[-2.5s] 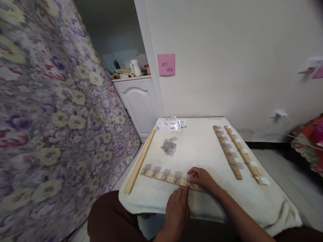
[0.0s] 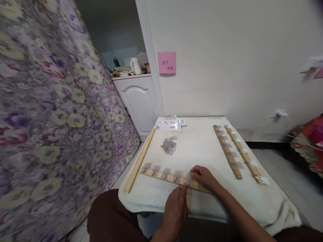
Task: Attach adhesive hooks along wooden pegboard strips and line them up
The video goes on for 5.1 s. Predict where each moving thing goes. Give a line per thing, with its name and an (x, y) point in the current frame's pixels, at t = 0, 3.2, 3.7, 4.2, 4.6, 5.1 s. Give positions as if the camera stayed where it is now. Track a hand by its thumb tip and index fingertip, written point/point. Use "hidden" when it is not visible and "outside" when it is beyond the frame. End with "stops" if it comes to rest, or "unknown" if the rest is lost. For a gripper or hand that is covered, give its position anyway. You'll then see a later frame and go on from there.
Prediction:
clear adhesive hook: hidden (166, 162) (166, 163) (175, 163) (182, 176) (186, 178)
right hand: (192, 174)/(191, 176) (178, 148)/(176, 150) (170, 162)/(169, 162) (183, 163)/(180, 165) (192, 177)/(186, 177) (190, 176)/(188, 171)

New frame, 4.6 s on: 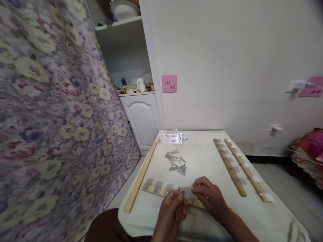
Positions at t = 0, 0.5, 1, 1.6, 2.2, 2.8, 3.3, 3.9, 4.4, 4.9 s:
clear adhesive hook: (187, 192) (191, 194) (210, 195) (208, 199) stops
left hand: (183, 192)/(181, 197) (192, 198)/(188, 201) (214, 230)/(210, 228) (204, 230)/(207, 210) (204, 227)/(208, 207) stops
right hand: (197, 193)/(192, 193) (195, 192)/(193, 187) (210, 187)/(205, 186) (210, 194)/(204, 192) (210, 194)/(205, 192) (210, 195)/(204, 193) (210, 195)/(205, 193) (209, 199)/(205, 194) stops

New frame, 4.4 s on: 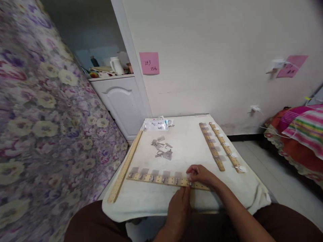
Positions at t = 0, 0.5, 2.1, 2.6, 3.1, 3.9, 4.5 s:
clear adhesive hook: hidden hidden (167, 155) (167, 149) (185, 161) (198, 182) (198, 184)
left hand: (185, 204)/(191, 186) (186, 204)/(190, 186) (182, 209)/(184, 209) unknown
right hand: (190, 181)/(188, 175) (190, 179)/(188, 175) (181, 160)/(181, 160) (172, 149)/(170, 151) (191, 157)/(191, 159) (205, 175)/(199, 173) (199, 183)/(198, 182)

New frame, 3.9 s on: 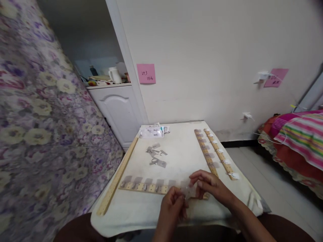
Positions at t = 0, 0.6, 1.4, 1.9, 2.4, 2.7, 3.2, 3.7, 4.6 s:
clear adhesive hook: (190, 190) (189, 192) (199, 187) (200, 189) stops
left hand: (185, 194)/(183, 199) (185, 191)/(186, 198) (195, 217)/(200, 216) (194, 217)/(199, 203) (196, 218)/(199, 198) stops
right hand: (197, 183)/(191, 181) (190, 192)/(191, 191) (198, 182)/(197, 181) (199, 184)/(198, 182) stops

